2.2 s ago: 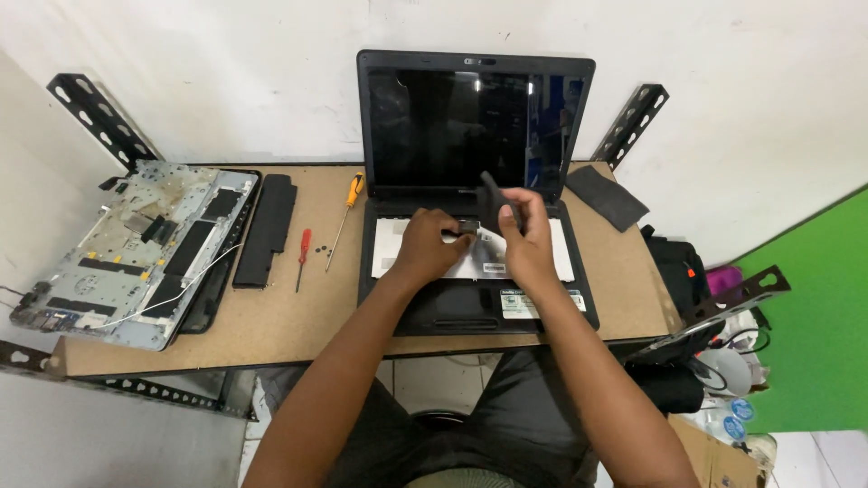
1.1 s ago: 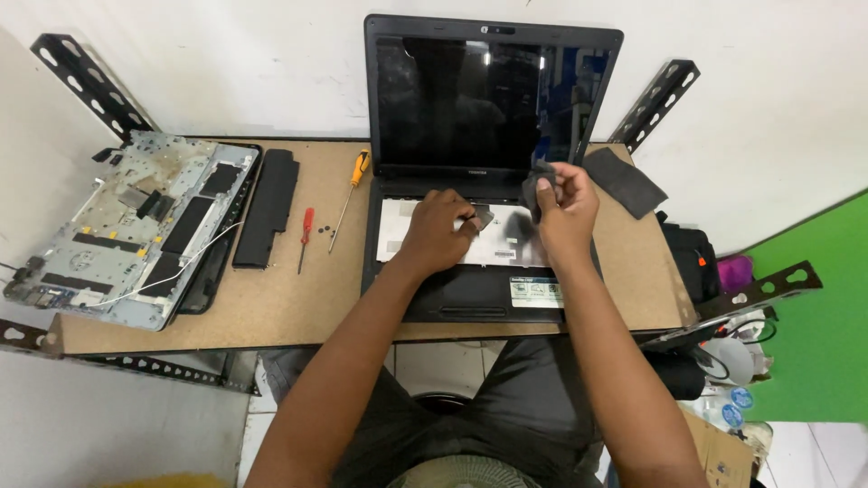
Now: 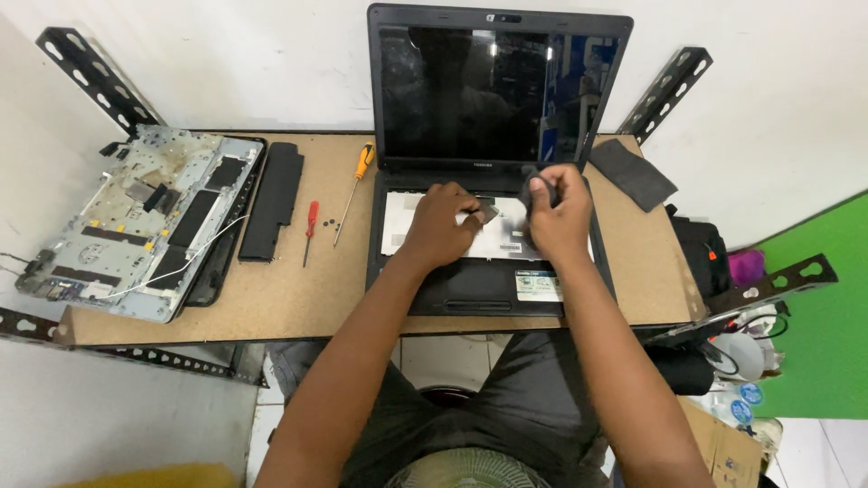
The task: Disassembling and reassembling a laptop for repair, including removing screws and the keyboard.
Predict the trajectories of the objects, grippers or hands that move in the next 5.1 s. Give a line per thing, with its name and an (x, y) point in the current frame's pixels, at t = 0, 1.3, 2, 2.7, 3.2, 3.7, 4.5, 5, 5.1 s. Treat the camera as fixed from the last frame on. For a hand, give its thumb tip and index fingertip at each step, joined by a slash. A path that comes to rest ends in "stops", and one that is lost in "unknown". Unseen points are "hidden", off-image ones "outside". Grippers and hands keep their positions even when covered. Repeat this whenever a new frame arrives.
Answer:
small dark grey cloth: (537, 191) (542, 220) (538, 228) (548, 226) (540, 213) (521, 255) (533, 275) (596, 248) (601, 235)
black keyboard ribbon cable: (486, 211) (481, 206) (474, 195) stops
left hand: (481, 219)/(479, 221) (482, 215)/(470, 216) (477, 202)/(469, 206) stops
right hand: (535, 181)/(538, 179) (538, 221)/(544, 205) (515, 250)/(527, 226) (537, 245)/(552, 225) (519, 242)/(539, 210) (515, 285)/(515, 255) (523, 295)/(528, 268) (590, 257)/(597, 240) (590, 241)/(601, 226)

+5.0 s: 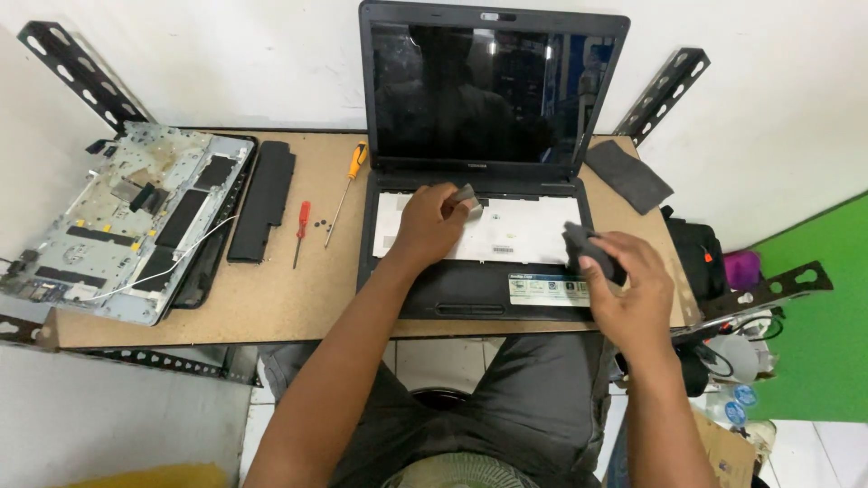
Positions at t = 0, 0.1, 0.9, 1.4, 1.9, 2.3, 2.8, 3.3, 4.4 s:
small dark grey cloth: (589, 252) (593, 239) (541, 231) (501, 246) (569, 200) (582, 237) (601, 231) (601, 231) (574, 237)
black keyboard ribbon cable: (467, 199) (467, 198) (468, 197) (468, 200) (467, 201) (468, 198) (482, 215) (479, 222) (478, 222)
left hand: (469, 208)/(462, 210) (470, 208)/(462, 209) (470, 204)/(463, 208) (470, 204)/(463, 209) (467, 206)/(460, 211) (469, 208)/(462, 209) (484, 230)/(476, 215) (492, 242)/(479, 217) (490, 241)/(477, 218)
right hand: (582, 261)/(589, 244) (583, 245)/(593, 230) (542, 252)/(539, 232) (492, 253)/(494, 250) (558, 210)/(562, 212) (571, 246)/(572, 246) (596, 235)/(602, 231) (598, 232)/(604, 229) (558, 247)/(561, 241)

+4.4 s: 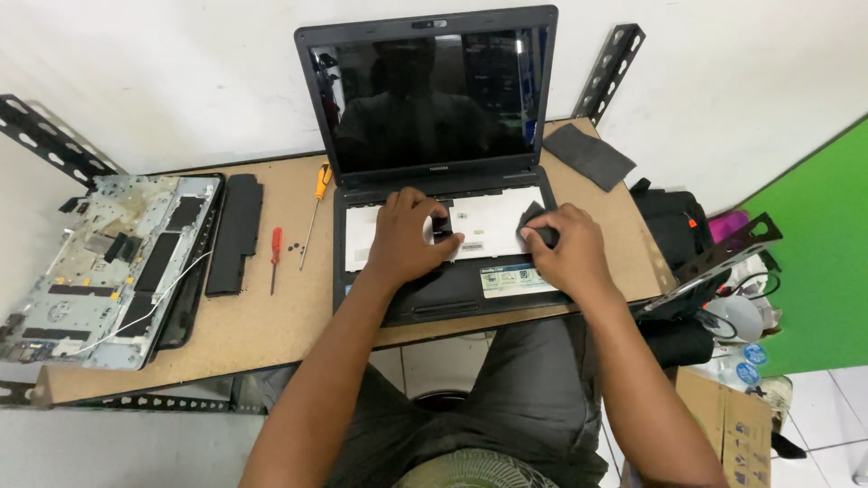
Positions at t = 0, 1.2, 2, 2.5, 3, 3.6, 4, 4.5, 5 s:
small dark grey cloth: (537, 225) (481, 239) (422, 233) (386, 229) (392, 244) (408, 244) (411, 241) (451, 251) (487, 269)
left hand: (457, 241)/(441, 221) (469, 241)/(453, 210) (516, 270)/(517, 260) (384, 241)/(391, 227) (382, 260)/(395, 250) (400, 257)/(410, 246) (404, 256)/(408, 235) (449, 276)/(451, 251) (464, 284)/(483, 263)
right hand: (524, 237)/(526, 231) (486, 252)/(478, 224) (528, 229)/(530, 215) (522, 228)/(518, 219) (505, 231)/(502, 225) stops

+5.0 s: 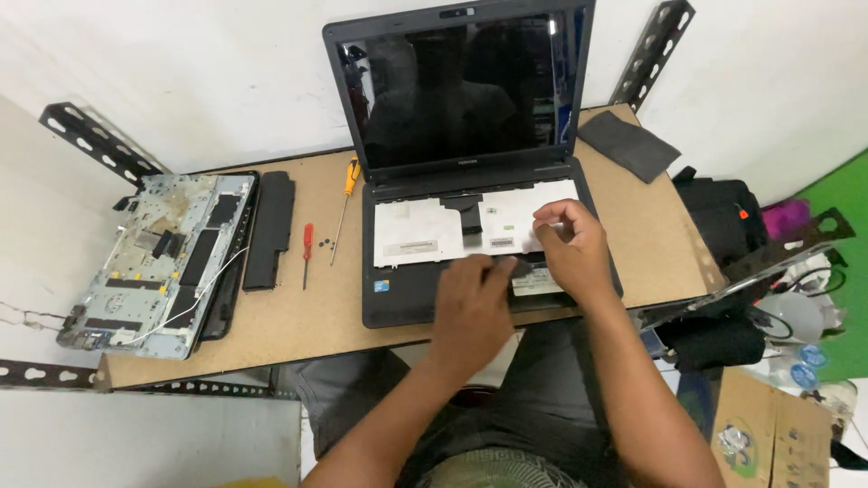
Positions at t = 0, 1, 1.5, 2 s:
small dark grey cloth: (515, 267) (441, 258) (438, 276) (426, 236)
left hand: (491, 282)/(510, 260) (421, 265)/(437, 253) (420, 277)/(433, 263) (420, 253)/(423, 226)

